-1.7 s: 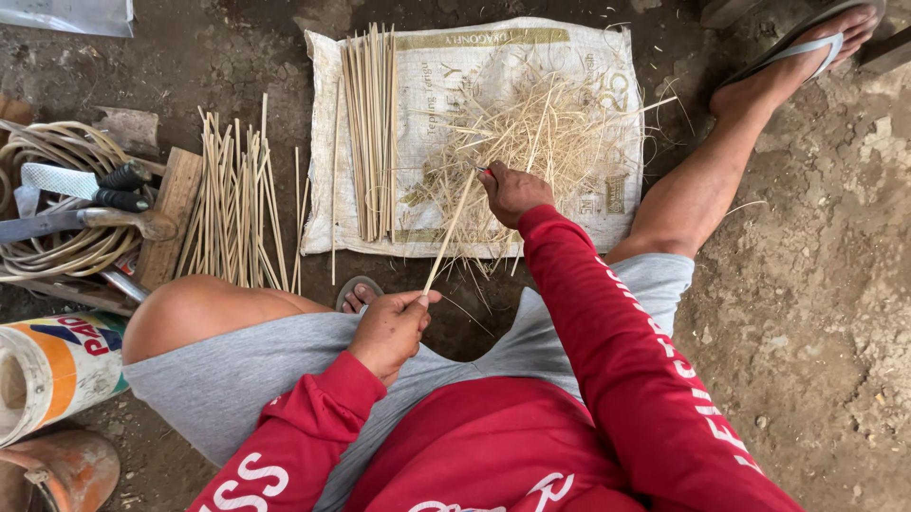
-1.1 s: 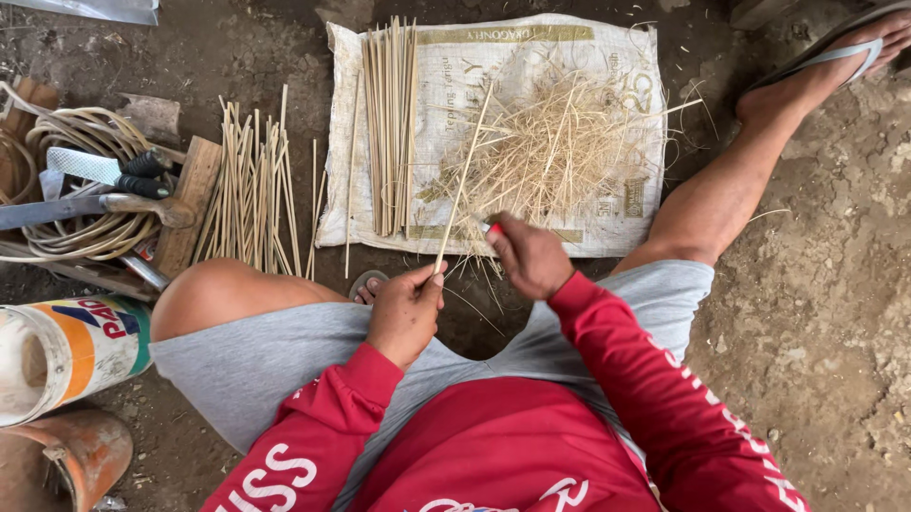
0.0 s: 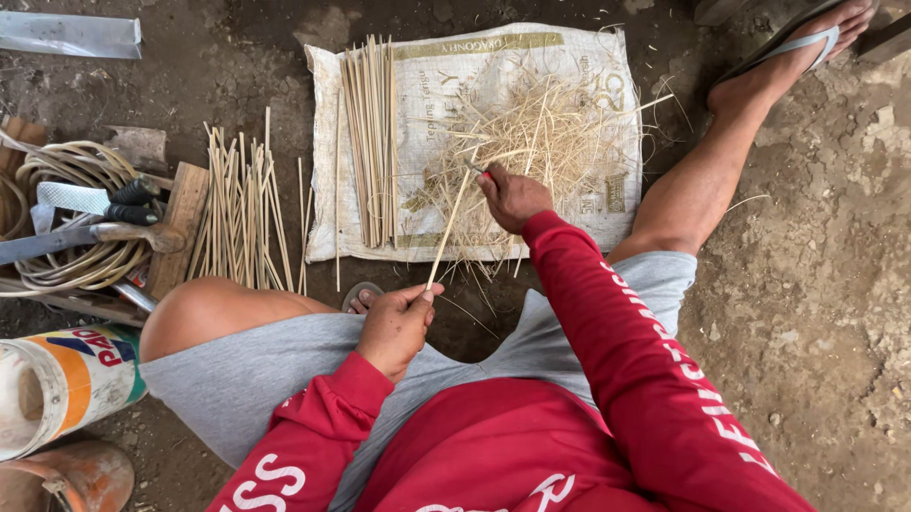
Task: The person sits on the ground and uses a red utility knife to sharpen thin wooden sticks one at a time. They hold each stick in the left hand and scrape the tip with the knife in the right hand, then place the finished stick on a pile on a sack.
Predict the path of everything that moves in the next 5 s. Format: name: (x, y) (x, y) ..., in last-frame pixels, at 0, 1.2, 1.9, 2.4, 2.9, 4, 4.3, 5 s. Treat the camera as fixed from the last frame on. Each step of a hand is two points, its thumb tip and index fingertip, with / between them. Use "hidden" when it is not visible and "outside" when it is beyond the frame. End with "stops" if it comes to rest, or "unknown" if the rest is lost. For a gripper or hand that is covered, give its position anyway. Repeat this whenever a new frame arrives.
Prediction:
thin wooden stick: (451, 218) (441, 197) (440, 215) (447, 207) (447, 204) (428, 220) (423, 197) (445, 235)
red utility knife: (487, 178) (460, 248) (474, 184) (520, 160) (465, 241) (509, 148) (506, 168) (472, 218)
left hand: (429, 295)/(442, 289) (430, 285)/(431, 265) (426, 296)/(432, 282) (427, 302)/(431, 285) (431, 296)/(432, 278) (422, 285)/(435, 272) (420, 254)/(438, 244) (437, 289)/(448, 264)
right hand: (476, 172)/(488, 176) (459, 255)/(464, 243) (465, 181)/(476, 186) (508, 148)/(515, 164) (459, 247)/(464, 233) (502, 137)/(510, 148) (495, 156)/(486, 166) (467, 222)/(469, 212)

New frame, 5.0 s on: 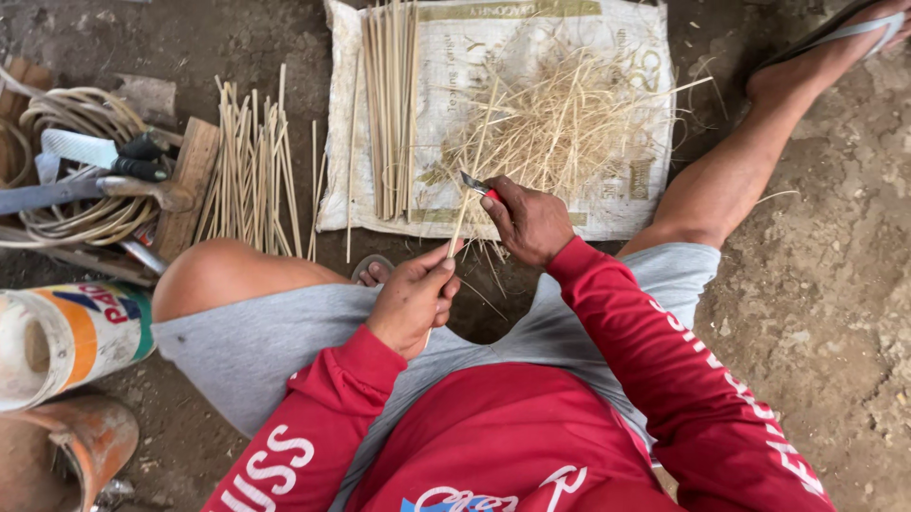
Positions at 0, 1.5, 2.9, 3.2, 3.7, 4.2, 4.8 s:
thin wooden stick: (463, 210) (448, 199) (444, 192) (447, 194) (454, 216) (461, 232) (444, 299)
red utility knife: (491, 195) (474, 225) (475, 212) (468, 220) (496, 139) (533, 157) (531, 143)
left hand: (451, 266)/(464, 241) (444, 250)/(447, 222) (438, 250)/(442, 223) (439, 250)/(445, 223) (441, 265)/(454, 239) (440, 283)/(460, 261) (421, 278)/(434, 257)
right hand: (486, 199)/(489, 188) (469, 234)/(475, 220) (472, 217)/(469, 201) (462, 228)/(463, 210) (489, 135)/(494, 139) (528, 95)/(503, 113) (512, 115)/(499, 132)

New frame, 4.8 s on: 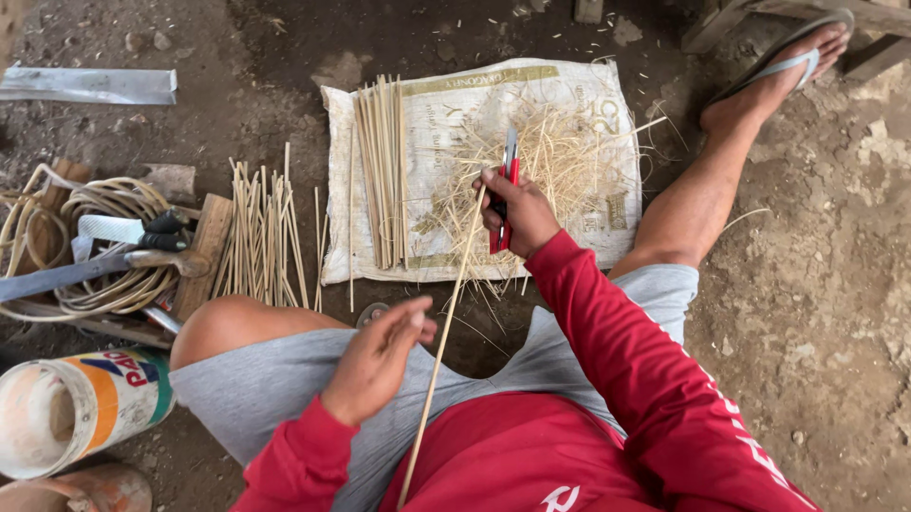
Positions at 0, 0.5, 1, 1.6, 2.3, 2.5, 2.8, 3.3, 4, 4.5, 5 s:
thin wooden stick: (443, 341) (393, 384) (408, 400) (420, 403) (403, 430) (405, 410) (413, 410) (416, 419) (411, 414) (416, 420) (411, 427)
red utility knife: (508, 192) (497, 220) (478, 270) (479, 288) (510, 273) (504, 277) (489, 296) (483, 297) (478, 298) (523, 274) (485, 302)
left hand: (417, 320)/(429, 301) (458, 252)/(464, 248) (452, 268)/(458, 279) (459, 291)/(468, 298) (455, 324)/(467, 333) (449, 298)/(461, 295) (458, 295)/(470, 288) (458, 306)/(468, 307) (450, 303)/(462, 305) (462, 316)/(473, 304) (457, 309)/(467, 308)
right hand: (488, 170)/(479, 185) (473, 220)/(475, 235) (471, 278)/(486, 275) (472, 291)/(483, 287) (508, 273)/(517, 281) (488, 273)/(504, 284) (483, 301)/(494, 299) (478, 297)/(490, 296) (475, 301)/(482, 296) (511, 276)/(518, 282) (482, 306)/(490, 300)

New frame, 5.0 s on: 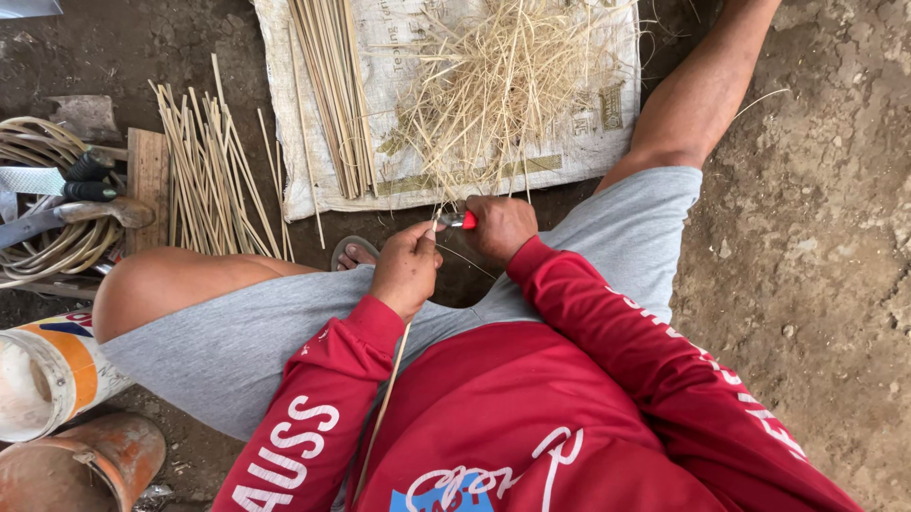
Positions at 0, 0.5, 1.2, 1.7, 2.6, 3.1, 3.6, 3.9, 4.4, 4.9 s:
thin wooden stick: (399, 356) (396, 354) (395, 352) (396, 351) (388, 346) (387, 360) (433, 196) (436, 193) (435, 196) (435, 203)
left hand: (435, 231)/(447, 229) (434, 231)/(444, 215) (436, 229)/(446, 219) (442, 228)/(445, 211) (433, 213)/(437, 171) (443, 209)/(447, 221) (441, 203)/(449, 195) (444, 206)/(453, 202) (445, 208)/(458, 196) (445, 206)/(454, 213)
right hand: (464, 225)/(472, 219) (458, 228)/(472, 225) (468, 226)/(476, 222) (465, 223)/(478, 219) (452, 223)/(449, 157) (454, 228)/(445, 167) (451, 222)/(444, 165) (452, 226)/(447, 162) (453, 226)/(447, 168) (453, 224)/(447, 176)

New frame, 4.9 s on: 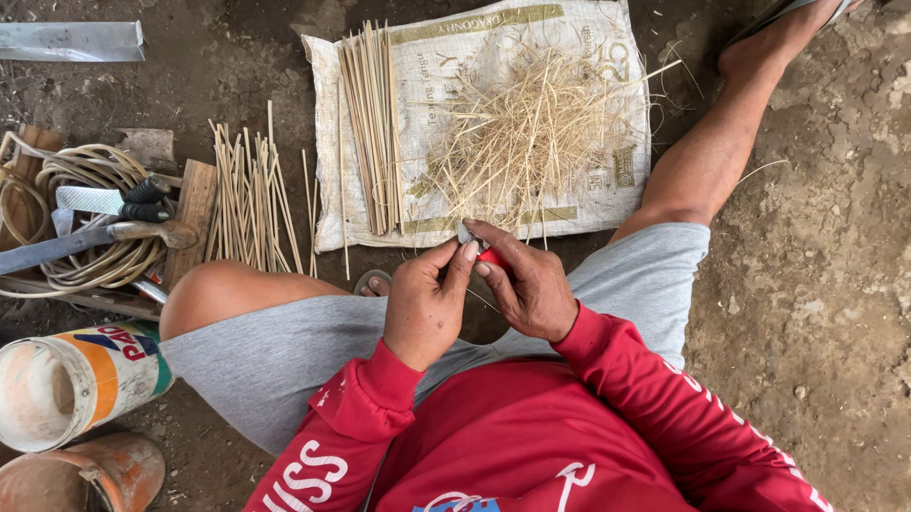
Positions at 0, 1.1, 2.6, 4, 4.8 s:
thin wooden stick: (464, 245) (416, 378) (421, 378) (471, 252) (361, 328)
red utility knife: (488, 256) (500, 259) (503, 262) (505, 249) (510, 245)
left hand: (473, 248)/(480, 255) (479, 258)/(483, 263) (485, 258)/(495, 265) (486, 250)/(491, 243) (360, 149)/(394, 145)
right hand: (479, 265)/(476, 222) (488, 273)/(477, 219) (494, 274)/(485, 221) (498, 257)/(495, 215) (487, 255)/(487, 266)

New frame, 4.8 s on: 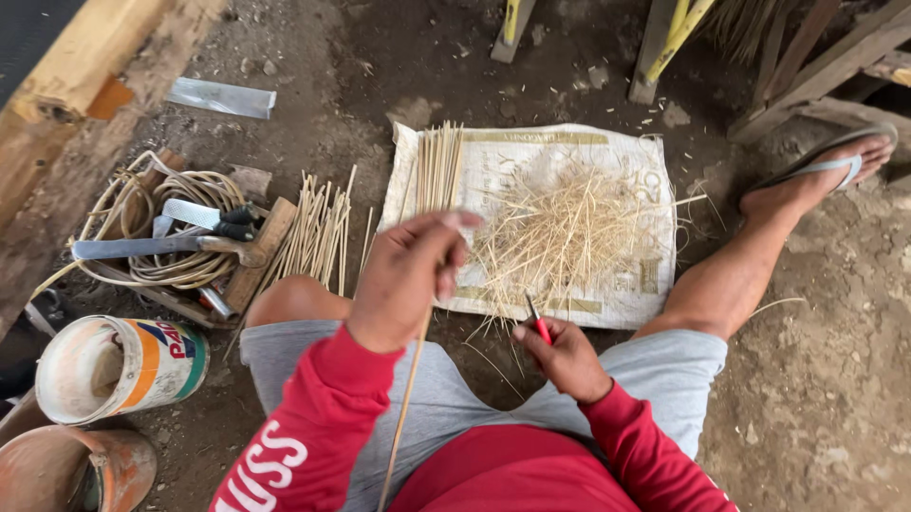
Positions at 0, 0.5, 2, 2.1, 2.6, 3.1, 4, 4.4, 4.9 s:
thin wooden stick: (414, 367) (419, 248) (479, 351) (476, 354) (472, 365) (464, 369) (470, 365) (471, 355) (475, 365)
red utility knife: (541, 329) (540, 330) (513, 335) (510, 337) (522, 305) (560, 293) (532, 289) (551, 289) (525, 310)
left hand: (451, 221)/(475, 224) (306, 178)/(344, 168) (494, 334)/(500, 346) (490, 336)/(497, 347) (484, 349)/(497, 348) (480, 348)/(490, 341) (485, 343)/(497, 335) (485, 334)/(494, 324) (491, 343)/(502, 333)
right hand: (519, 333)/(516, 345) (524, 314)/(504, 308) (507, 344)/(511, 330) (504, 346)/(510, 332) (521, 302)/(526, 301) (550, 278)/(555, 297) (531, 288)/(532, 294) (550, 285)/(548, 291) (522, 314)/(522, 311)

